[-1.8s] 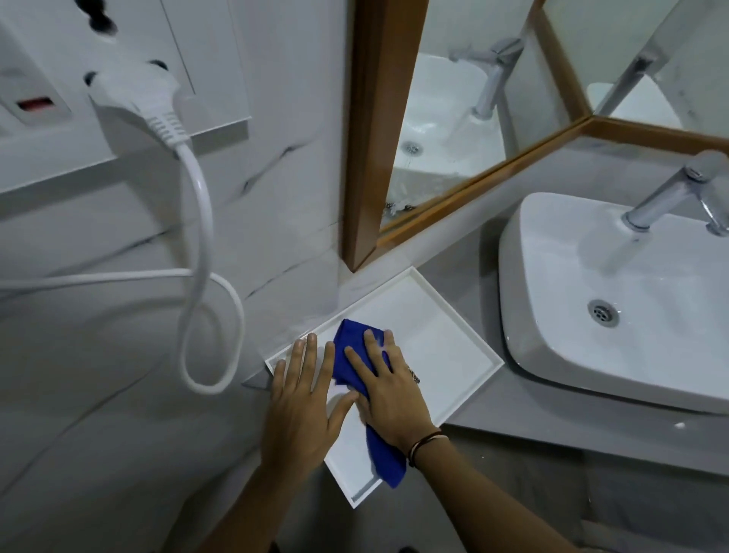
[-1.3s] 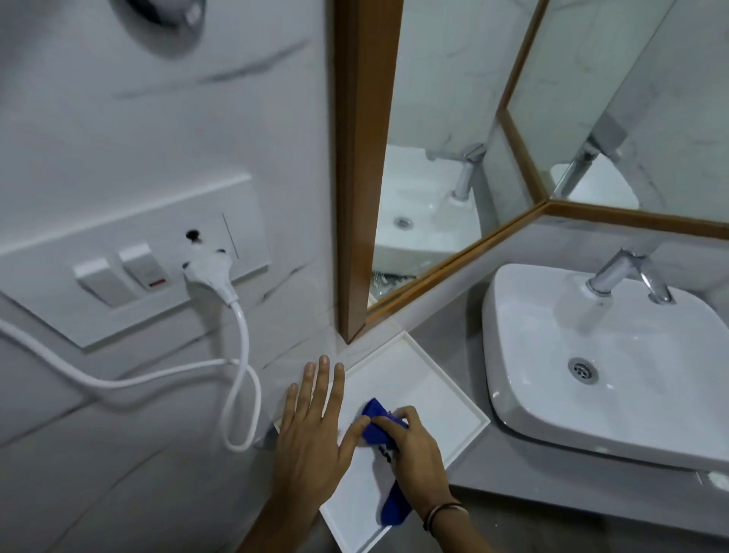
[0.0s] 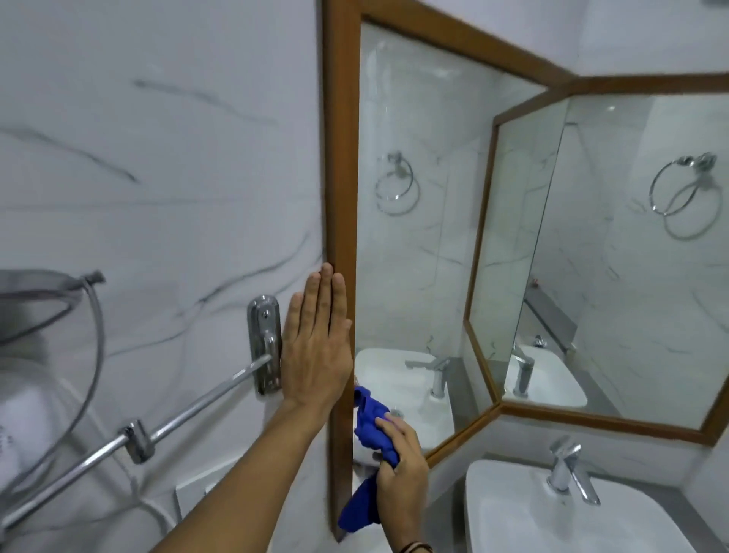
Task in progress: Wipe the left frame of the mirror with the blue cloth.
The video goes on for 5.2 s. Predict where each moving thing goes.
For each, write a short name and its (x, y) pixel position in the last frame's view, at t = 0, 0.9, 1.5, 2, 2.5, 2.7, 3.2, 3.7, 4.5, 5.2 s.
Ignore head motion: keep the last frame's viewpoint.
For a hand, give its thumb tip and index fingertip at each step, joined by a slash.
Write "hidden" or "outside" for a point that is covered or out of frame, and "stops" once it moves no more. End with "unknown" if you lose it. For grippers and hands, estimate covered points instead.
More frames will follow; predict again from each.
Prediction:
blue cloth: (370, 439) (390, 156) (441, 91) (419, 104) (381, 91) (378, 86) (376, 87) (369, 105) (371, 150) (367, 240)
left hand: (340, 317)/(326, 274) (347, 110)/(321, 35) (351, 112)/(322, 36) (349, 111)/(322, 36) (345, 105)/(316, 34) (346, 105)/(316, 35) (346, 102)/(315, 34) (336, 104)/(312, 36) (335, 106)/(311, 38) (339, 131)/(314, 71)
right hand: (386, 466)/(375, 425) (405, 190)/(405, 121) (443, 87)/(469, 50) (422, 77)/(439, 48) (381, 85)/(393, 43) (375, 80)/(392, 40) (376, 100)/(383, 37) (365, 106)/(376, 59) (363, 173)/(378, 122) (359, 260)/(372, 209)

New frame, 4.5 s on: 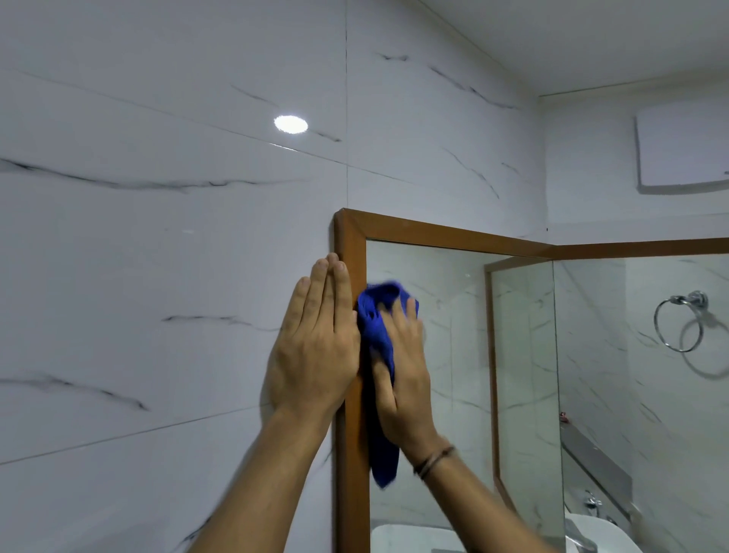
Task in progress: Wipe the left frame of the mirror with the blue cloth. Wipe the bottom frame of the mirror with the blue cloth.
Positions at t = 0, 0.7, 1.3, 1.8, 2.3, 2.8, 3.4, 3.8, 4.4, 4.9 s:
blue cloth: (379, 340) (380, 430) (379, 459) (378, 402) (375, 334) (379, 349) (373, 293) (429, 286) (373, 327) (375, 451)
left hand: (345, 308)/(325, 261) (348, 330)/(326, 283) (350, 418)/(329, 377) (350, 420)/(330, 376) (348, 422)/(329, 377) (354, 373)/(329, 327) (348, 285)/(325, 236) (355, 286)/(327, 237) (346, 315)/(325, 266) (346, 414)/(327, 370)
right hand: (372, 360)/(385, 313) (371, 452)/(383, 395) (372, 478)/(382, 414) (368, 401)/(381, 349) (368, 341)/(381, 292) (371, 350)/(382, 298) (372, 298)/(382, 251) (441, 263)/(453, 249) (368, 350)/(380, 294) (367, 479)/(377, 411)

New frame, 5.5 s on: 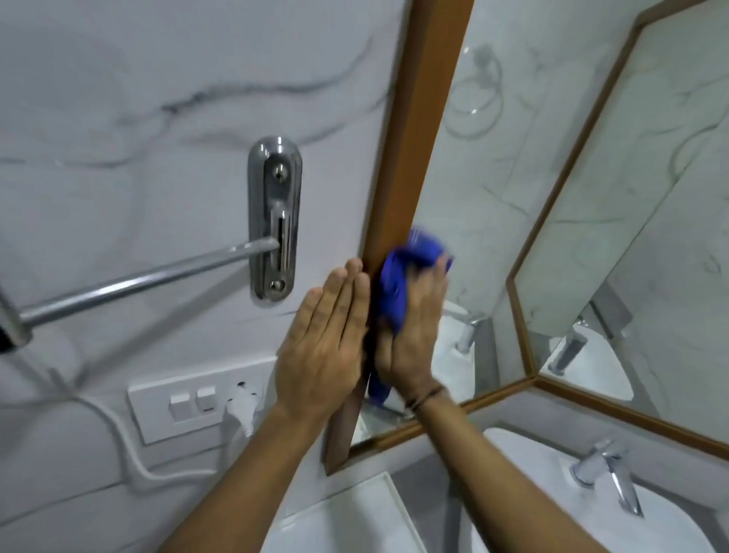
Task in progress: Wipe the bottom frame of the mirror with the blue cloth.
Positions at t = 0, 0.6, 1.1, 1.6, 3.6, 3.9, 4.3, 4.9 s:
blue cloth: (398, 294) (428, 213) (421, 238) (413, 264) (377, 360) (385, 337) (398, 424) (378, 363)
left hand: (347, 317)/(349, 272) (355, 325)/(346, 284) (355, 324)/(351, 287) (360, 327)/(350, 288) (347, 409)/(337, 367) stops
right hand: (379, 302)/(409, 251) (412, 232)/(453, 182) unknown

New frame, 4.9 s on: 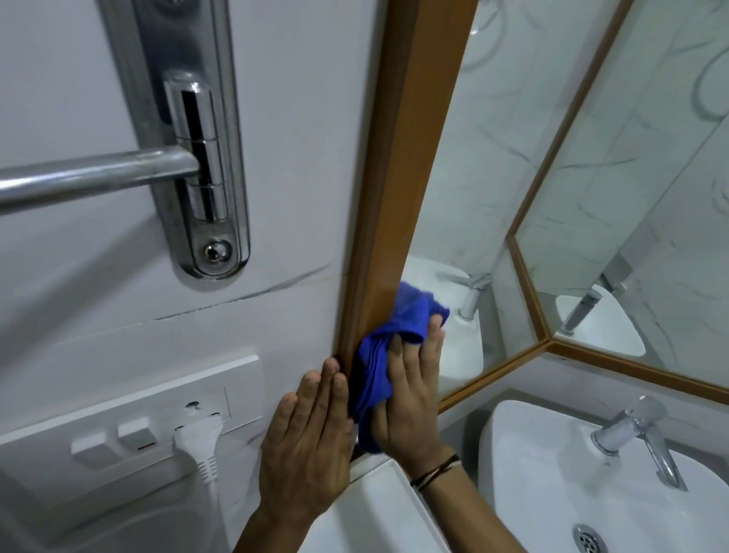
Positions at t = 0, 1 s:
blue cloth: (387, 351) outside
left hand: (347, 415)/(336, 366) outside/(315, 515)
right hand: (390, 358)/(409, 305) outside/(370, 530)

